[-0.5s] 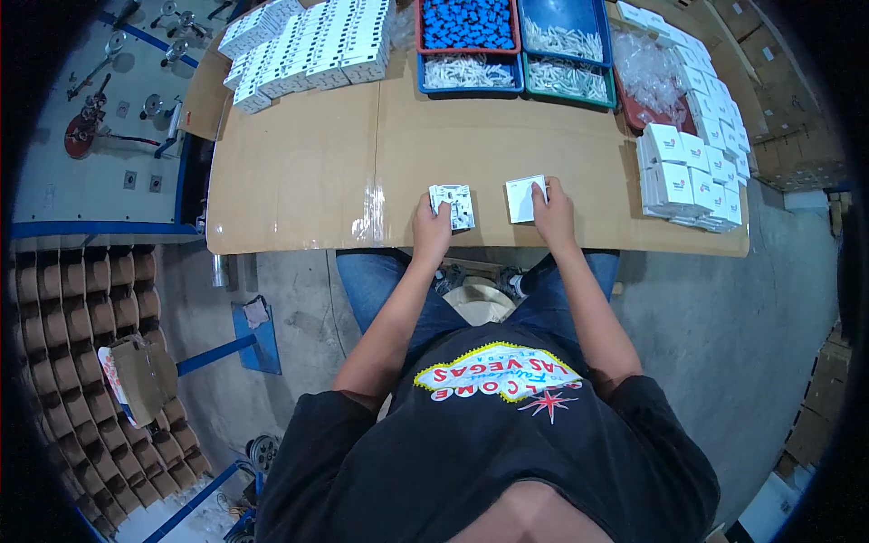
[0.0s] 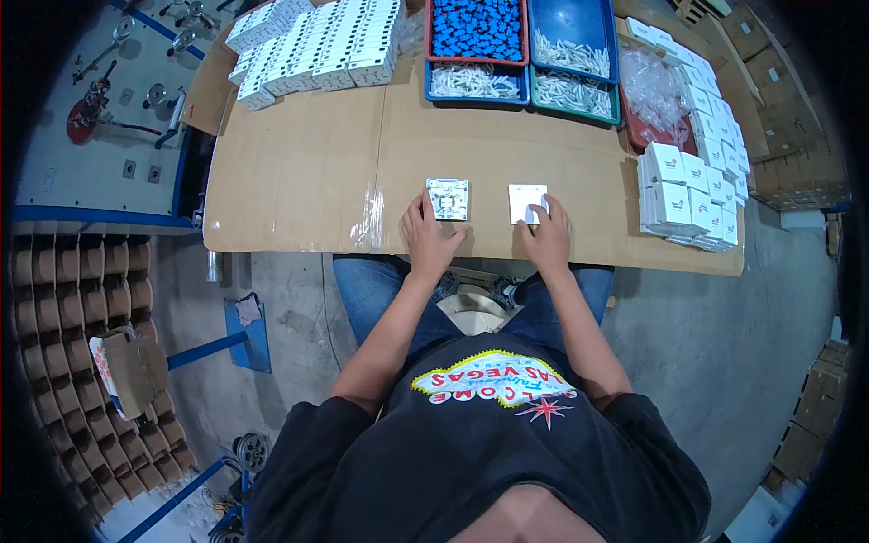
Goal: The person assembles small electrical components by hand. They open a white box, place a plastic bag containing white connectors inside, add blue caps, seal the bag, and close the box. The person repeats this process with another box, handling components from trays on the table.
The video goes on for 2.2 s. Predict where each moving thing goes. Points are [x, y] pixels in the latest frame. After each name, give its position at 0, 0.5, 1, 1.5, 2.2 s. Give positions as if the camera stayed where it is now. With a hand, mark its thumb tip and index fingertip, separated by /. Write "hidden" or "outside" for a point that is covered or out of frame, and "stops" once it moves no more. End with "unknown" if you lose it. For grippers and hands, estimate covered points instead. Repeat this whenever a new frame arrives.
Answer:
right hand: [523, 221]/[534, 205] [521, 219]/[534, 203] [590, 163]/[596, 149] [657, 72]/[658, 67] [681, 60]/[679, 53]

